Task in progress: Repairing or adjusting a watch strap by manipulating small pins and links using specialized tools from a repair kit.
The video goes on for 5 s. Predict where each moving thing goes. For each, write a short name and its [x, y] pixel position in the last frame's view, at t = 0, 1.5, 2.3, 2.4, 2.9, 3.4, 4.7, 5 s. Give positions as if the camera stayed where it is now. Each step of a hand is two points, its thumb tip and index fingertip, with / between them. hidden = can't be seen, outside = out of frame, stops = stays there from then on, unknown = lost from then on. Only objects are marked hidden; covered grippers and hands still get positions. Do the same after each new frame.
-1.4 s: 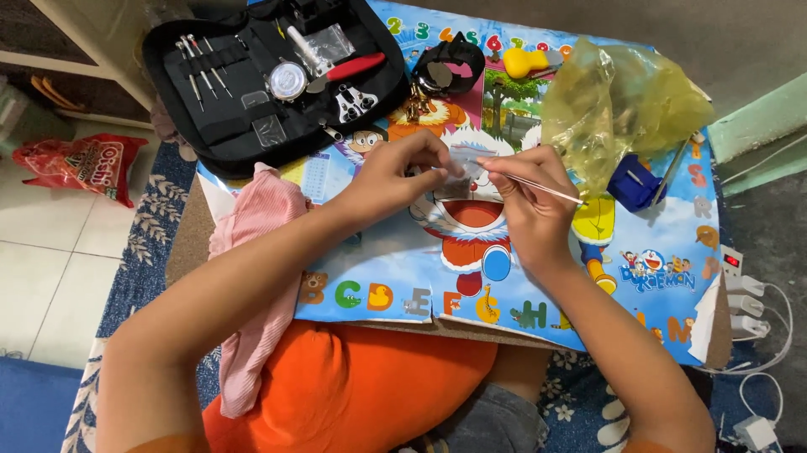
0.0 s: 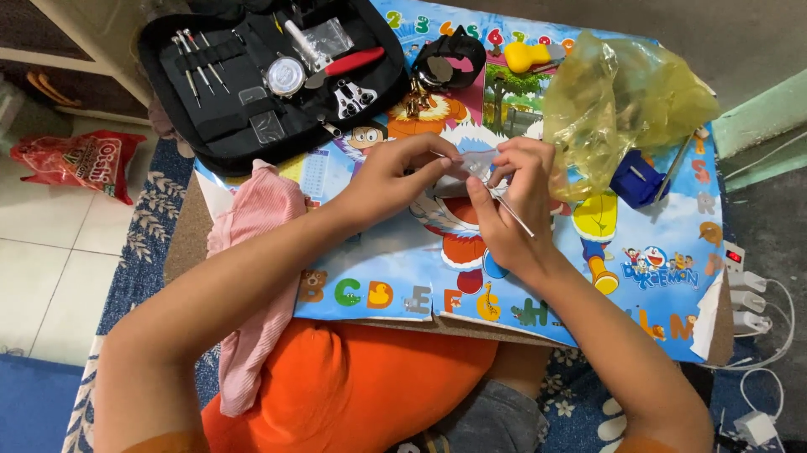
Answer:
metal tweezers: [506, 208] [485, 200] [457, 163] [456, 162] [461, 169] [473, 167] [465, 150] [478, 155]
small clear plastic bag: [468, 171] [447, 194] [438, 188] [439, 189] [442, 198] [451, 196] stops
left hand: [443, 165]/[461, 161] [451, 172]/[466, 170] [434, 152]/[449, 147] [431, 150]/[446, 147] [439, 162]/[452, 159] [446, 172]/[458, 169] [449, 183]/[465, 186] [444, 176]/[460, 175]
right hand: [473, 174]/[498, 162] [447, 205]/[479, 164] [447, 203]/[469, 177] [448, 203]/[468, 189] [432, 223]/[493, 215] [441, 212]/[472, 220] [505, 159]/[472, 135] [475, 173]/[470, 174]

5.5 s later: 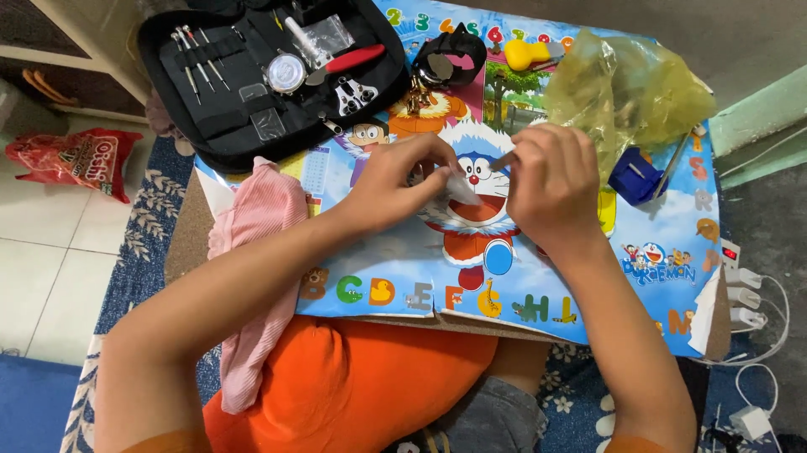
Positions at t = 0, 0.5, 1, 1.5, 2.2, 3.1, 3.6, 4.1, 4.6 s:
metal tweezers: [503, 161] [512, 175] [521, 189] [527, 182] [507, 187] [514, 196] [521, 195] [561, 166] [568, 160]
small clear plastic bag: [453, 189] [459, 186] [454, 190] [466, 196] [463, 196] [473, 190] [466, 198] [490, 183] [495, 177]
bunch of small metal watch pins: hidden hidden hidden hidden hidden hidden [473, 202] [464, 188] [471, 178]
left hand: [448, 172]/[457, 167] [455, 168]/[452, 166] [466, 189]/[460, 165] [463, 181]/[462, 191] [459, 180]/[461, 193] [455, 183]/[449, 195] [477, 236]/[481, 164] [463, 202]/[464, 180] [457, 176]/[468, 167]
right hand: [507, 153]/[512, 144] [469, 190]/[475, 170] [480, 188]/[477, 189] [481, 182]/[482, 183] [464, 194]/[474, 184] [499, 173]/[489, 187] [496, 180]/[485, 187] [526, 160]/[507, 166] [533, 157]/[515, 161]

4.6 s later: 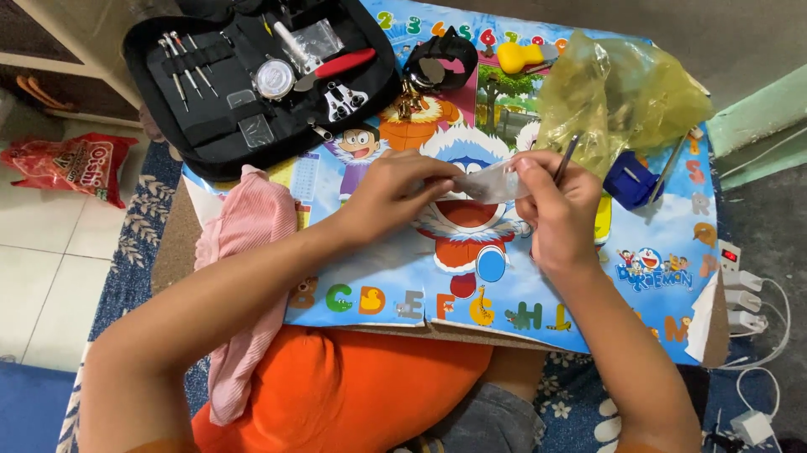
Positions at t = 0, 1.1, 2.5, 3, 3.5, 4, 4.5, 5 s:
metal tweezers: [561, 166] [529, 164] [521, 171] [492, 181] [500, 176] [503, 174] stops
small clear plastic bag: [488, 184] [466, 171] [461, 172] [453, 178] [447, 181] [450, 178] [448, 173] [451, 170]
bunch of small metal watch pins: [464, 185] [440, 170] hidden hidden hidden hidden hidden hidden
left hand: [449, 183]/[461, 174] [433, 152]/[438, 144] [441, 153]/[439, 143] [447, 165]/[450, 155] [440, 195]/[441, 162] [433, 179]/[438, 168] [430, 158]/[434, 154] [436, 146]/[444, 133]
right hand: [526, 163]/[508, 168] [506, 166]/[489, 165] [494, 165]/[481, 158] [467, 174]/[461, 165] [469, 171]/[465, 166] [473, 171]/[468, 167] [473, 171]/[468, 166] [479, 167]/[474, 164]

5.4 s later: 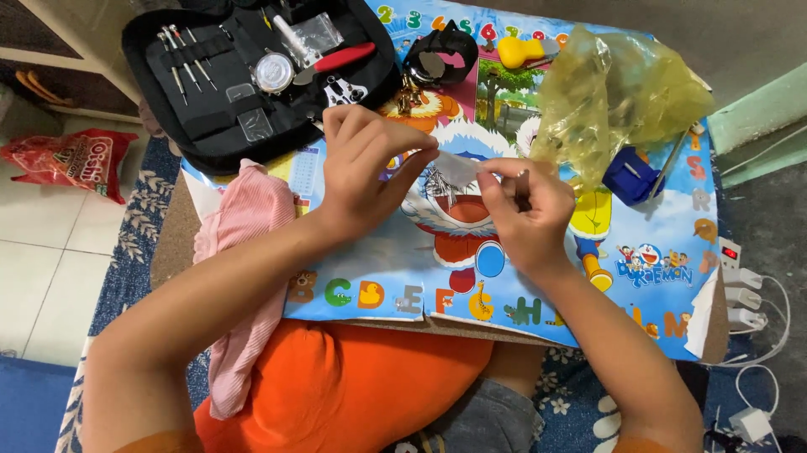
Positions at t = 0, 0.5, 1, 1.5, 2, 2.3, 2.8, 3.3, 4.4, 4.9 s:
metal tweezers: [522, 190] [556, 153] [548, 150] [524, 162] [500, 174] [499, 176] [508, 168] [545, 166] [531, 127] hidden
small clear plastic bag: [456, 170] [485, 142] [479, 149] [487, 182] [464, 196] [464, 201] [457, 199] [448, 185] [450, 192] [422, 128]
left hand: [434, 140]/[435, 140] [442, 159]/[444, 140] [440, 171]/[458, 138] [464, 218]/[467, 152] [454, 199]/[473, 188] [453, 197]/[480, 196] [457, 204]/[467, 178] [454, 187]/[454, 154] [451, 193]/[457, 164] [430, 155]/[423, 116]
right hand: [484, 173]/[483, 166] [520, 147]/[510, 142] [514, 148]/[504, 144] [520, 181]/[510, 164] [475, 183]/[473, 195] [473, 183]/[461, 188] [492, 179]/[467, 172] [541, 144]/[512, 124] [516, 134]/[544, 183] [668, 402]/[603, 422]

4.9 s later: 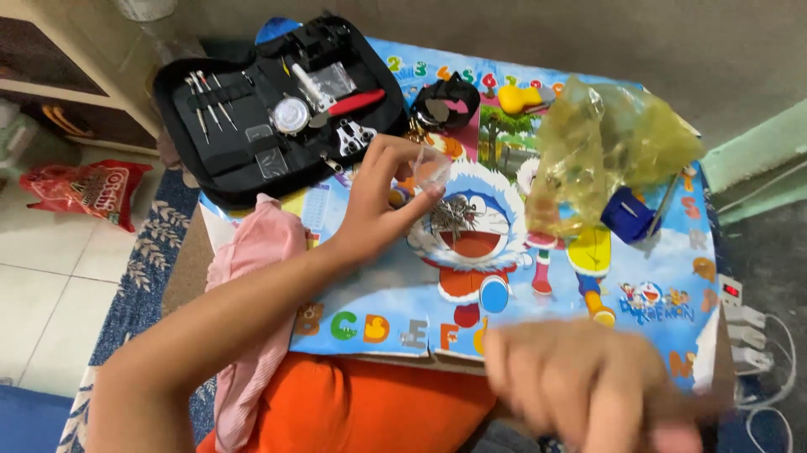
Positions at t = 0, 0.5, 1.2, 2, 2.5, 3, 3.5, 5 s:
metal tweezers: hidden hidden hidden [543, 240] [541, 244] [545, 240] [580, 219] [553, 208]
small clear plastic bag: [429, 167] [419, 153] [422, 154] [421, 158] [432, 166] [438, 176] [466, 239] [454, 214]
left hand: [436, 192]/[430, 157] [431, 178]/[423, 151] [433, 179]/[428, 152] [431, 174]/[430, 160] [442, 184]/[438, 165] [447, 195]/[447, 171] [467, 255]/[467, 225] [454, 221]/[452, 217]
right hand: [658, 433]/outside [532, 434]/outside [552, 380]/[574, 384] [509, 252]/[498, 253] [508, 250]/[502, 251] [513, 246]/[502, 249] [590, 210]/[538, 222] [524, 201]/[516, 189]

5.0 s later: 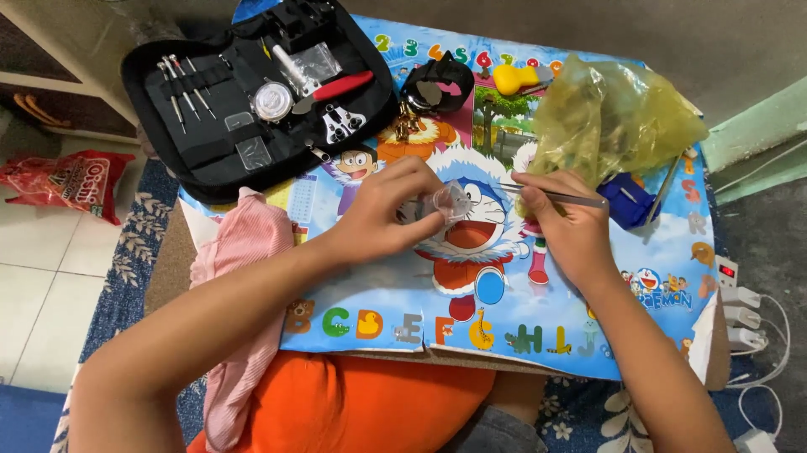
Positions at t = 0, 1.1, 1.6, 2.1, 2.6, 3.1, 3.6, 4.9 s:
metal tweezers: [551, 195] [536, 212] [544, 207] [547, 204] [564, 236] [560, 233] [521, 224] [530, 214]
small clear plastic bag: [448, 204] [451, 207] [450, 201] [454, 209] [458, 217] [450, 212] [436, 187] [438, 181]
left hand: [447, 212]/[446, 207] [449, 218]/[450, 206] [448, 215]/[448, 204] [451, 225]/[452, 208] [456, 237]/[454, 213] [454, 218]/[450, 209] [445, 202]/[441, 192] [446, 202]/[444, 183]
right hand: [521, 188]/[512, 176] [505, 194]/[515, 206] [506, 191]/[520, 207] [518, 184]/[520, 209] [553, 221]/[519, 239] [550, 216]/[523, 246] [489, 223]/[486, 216] [506, 206]/[497, 229]

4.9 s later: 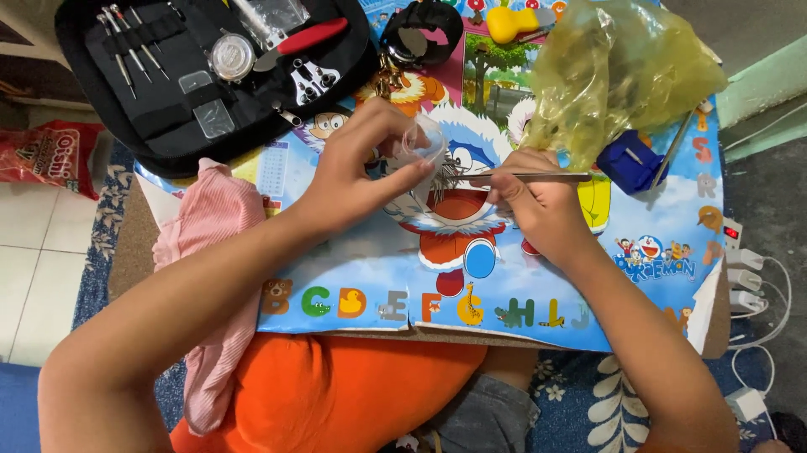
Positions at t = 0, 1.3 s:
metal tweezers: [521, 177] [528, 202]
small clear plastic bag: [419, 142] [450, 188]
left hand: [428, 166]/[425, 145] [446, 193]/[442, 173]
right hand: [495, 169]/[486, 195] [512, 186]/[493, 223]

